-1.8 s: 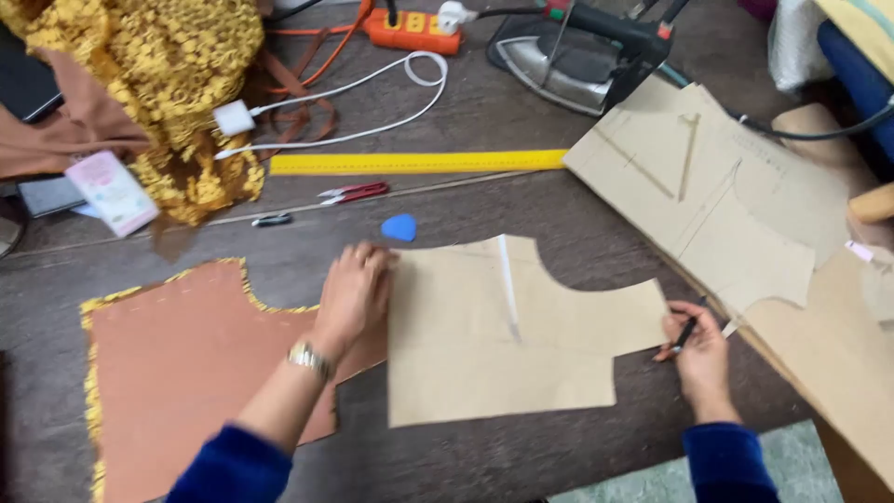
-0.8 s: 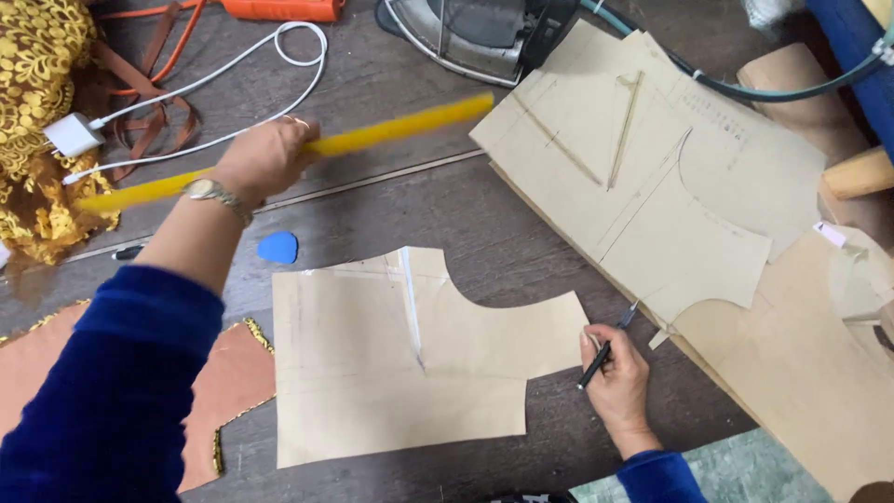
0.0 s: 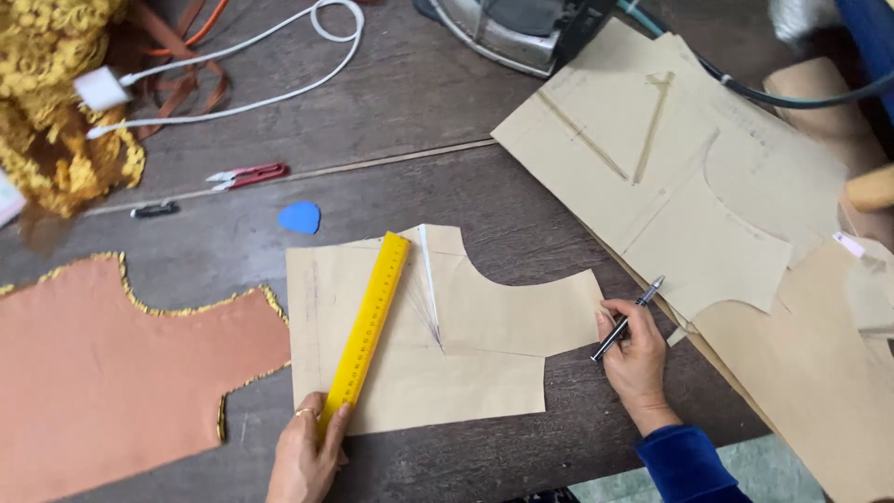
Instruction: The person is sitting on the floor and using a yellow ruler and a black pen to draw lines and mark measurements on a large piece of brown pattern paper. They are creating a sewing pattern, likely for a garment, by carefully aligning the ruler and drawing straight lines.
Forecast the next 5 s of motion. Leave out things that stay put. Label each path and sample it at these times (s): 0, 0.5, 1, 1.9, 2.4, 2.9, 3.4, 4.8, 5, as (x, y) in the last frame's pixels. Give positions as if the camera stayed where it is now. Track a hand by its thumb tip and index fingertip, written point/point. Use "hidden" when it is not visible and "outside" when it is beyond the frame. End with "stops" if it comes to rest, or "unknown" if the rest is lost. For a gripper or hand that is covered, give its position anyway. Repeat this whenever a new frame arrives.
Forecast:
yellow ruler: (339, 402) (362, 453) (300, 411) (213, 379) (220, 335) (226, 321) (227, 318) (234, 324) (236, 323)
black pen: (626, 319) (633, 308) (586, 327) (501, 262) (468, 249) stops
brown paper bodice pattern with white dart strip: (430, 333) (443, 335) (456, 334) stops
left hand: (345, 407)/(333, 422) (366, 459)/(363, 460) (314, 410)/(301, 420) (262, 351)/(259, 336) (274, 313)/(262, 302) (277, 311)/(266, 309) (277, 307)/(267, 309) (282, 315)/(270, 320) (284, 314)/(270, 320)
right hand: (601, 316)/(606, 305) (611, 306)/(611, 298) (563, 328)/(562, 310) (484, 247)/(467, 235) (447, 241)/(444, 231) stops

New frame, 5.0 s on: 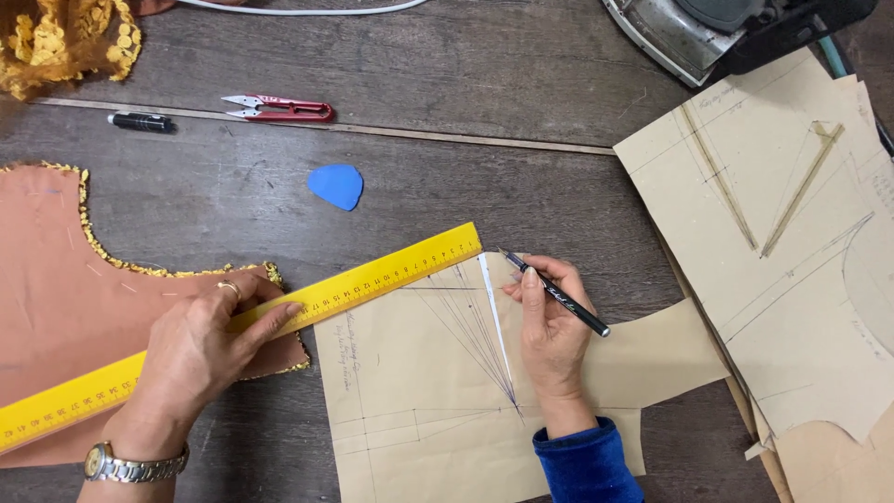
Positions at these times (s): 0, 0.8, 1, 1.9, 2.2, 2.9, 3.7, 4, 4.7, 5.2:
yellow ruler: (230, 334) (206, 327) (216, 323) (258, 287) (248, 300) (271, 315) (274, 318) (277, 314) (281, 310) (284, 310)
black pen: (556, 292) (562, 286) (565, 278) (574, 253) (571, 251) (571, 254) (576, 256) (575, 261) stops
left hand: (292, 309)/(272, 310) (260, 292)/(243, 301) (255, 285)/(262, 262) (287, 255)/(294, 265) (303, 263)/(292, 282) (336, 279)/(342, 264) (354, 280)/(340, 269) stops
right hand: (533, 274)/(527, 260) (537, 270)/(531, 261) (540, 263)/(533, 254) (541, 242)/(540, 227) (535, 242)/(536, 230) (536, 244)/(535, 235) (540, 244)/(539, 233) (538, 246)/(536, 239) stops

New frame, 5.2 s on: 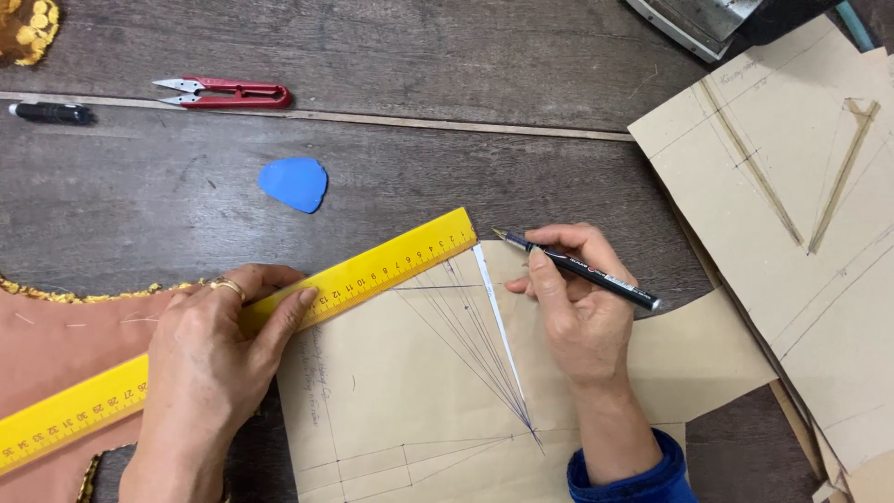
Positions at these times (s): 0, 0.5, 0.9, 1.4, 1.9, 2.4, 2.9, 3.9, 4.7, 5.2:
yellow ruler: (214, 344) (222, 342) (216, 337) (214, 337) (217, 337) (220, 334) stops

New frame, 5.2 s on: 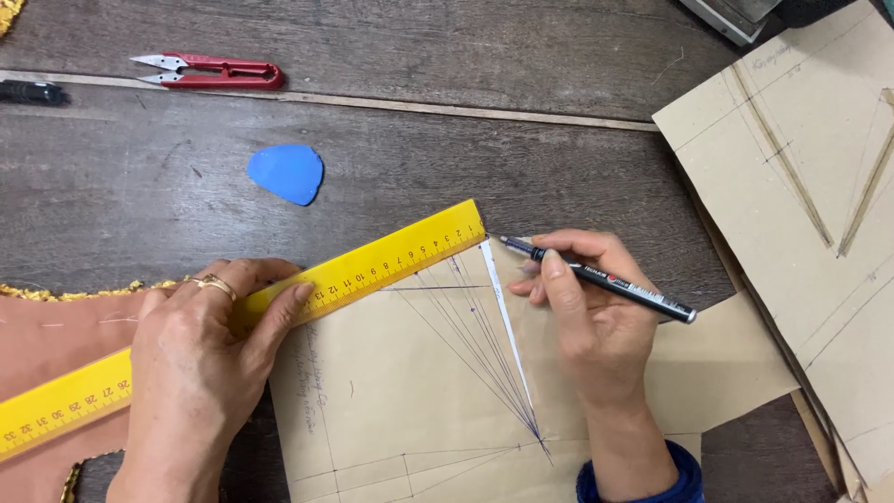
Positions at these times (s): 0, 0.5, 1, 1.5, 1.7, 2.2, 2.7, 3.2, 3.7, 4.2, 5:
black pen: (594, 275) (557, 286) (555, 285) (604, 271) (601, 270) (598, 270) (597, 269) (597, 269) (593, 271) (558, 291) (554, 295)
left hand: (301, 290)/(296, 282) (301, 291)/(294, 283) (301, 290)/(294, 282) (275, 280)/(267, 274) (286, 287)/(281, 277) (296, 290)/(292, 279) stops
right hand: (551, 258)/(538, 247) (509, 275)/(500, 263) (509, 276)/(500, 264) (559, 255)/(550, 239) (557, 255)/(548, 240) (553, 254)/(544, 239) (551, 253)/(544, 239) (551, 254)/(544, 241) (545, 259)/(536, 250) (507, 282)/(502, 270) (510, 285)/(498, 273)

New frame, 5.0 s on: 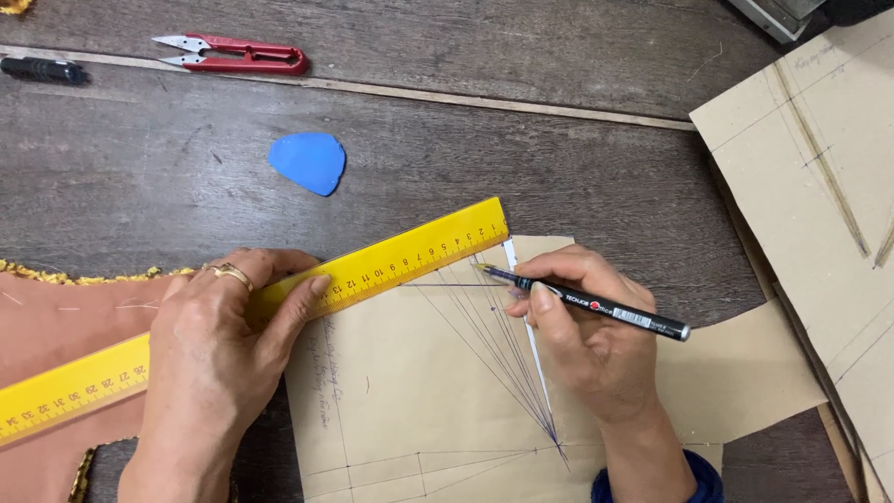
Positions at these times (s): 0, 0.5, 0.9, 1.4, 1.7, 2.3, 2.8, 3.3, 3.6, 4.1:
black pen: (583, 299) (561, 301) (566, 304) (569, 304) (598, 304) (579, 301) (552, 302) (551, 300) (602, 285) (603, 282)
right hand: (538, 287)/(524, 274) (516, 297)/(509, 281) (521, 299)/(510, 285) (525, 298)/(513, 291) (548, 290)/(535, 283) (529, 292)/(522, 281) (506, 298)/(497, 277) (505, 296)/(497, 276) (551, 271)/(545, 261) (568, 262)/(554, 260)

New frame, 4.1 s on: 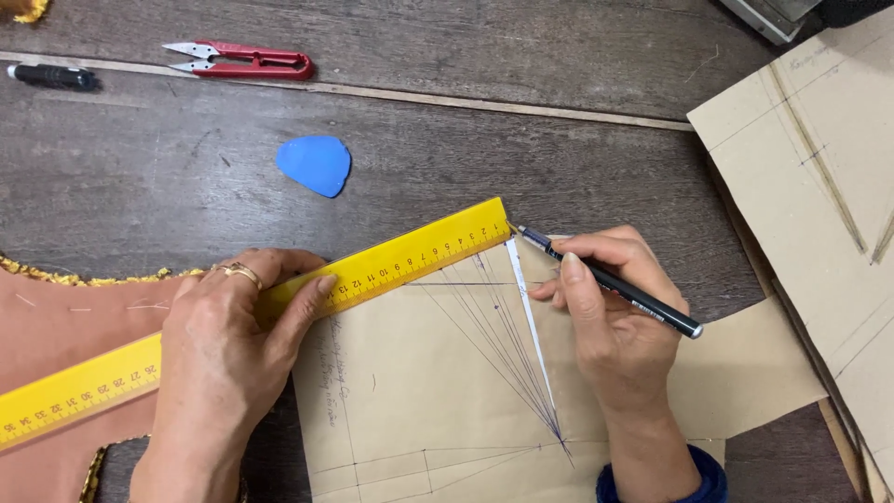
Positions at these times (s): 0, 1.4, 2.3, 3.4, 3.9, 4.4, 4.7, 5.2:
yellow ruler: (230, 330) (232, 328) (18, 474) (549, 470) (555, 482) (539, 464) (533, 448) (530, 438)
black pen: (606, 278) (556, 300) (627, 274) hidden hidden outside outside outside
left hand: (323, 282)/(318, 275) (324, 280)/(320, 269) (242, 309)/(229, 284) (472, 377)/(447, 362) (475, 389)/(441, 324) (480, 388)/(450, 307) stops
right hand: (571, 258)/(558, 258) (513, 295)/(504, 279) (612, 251)/(580, 225) outside unknown

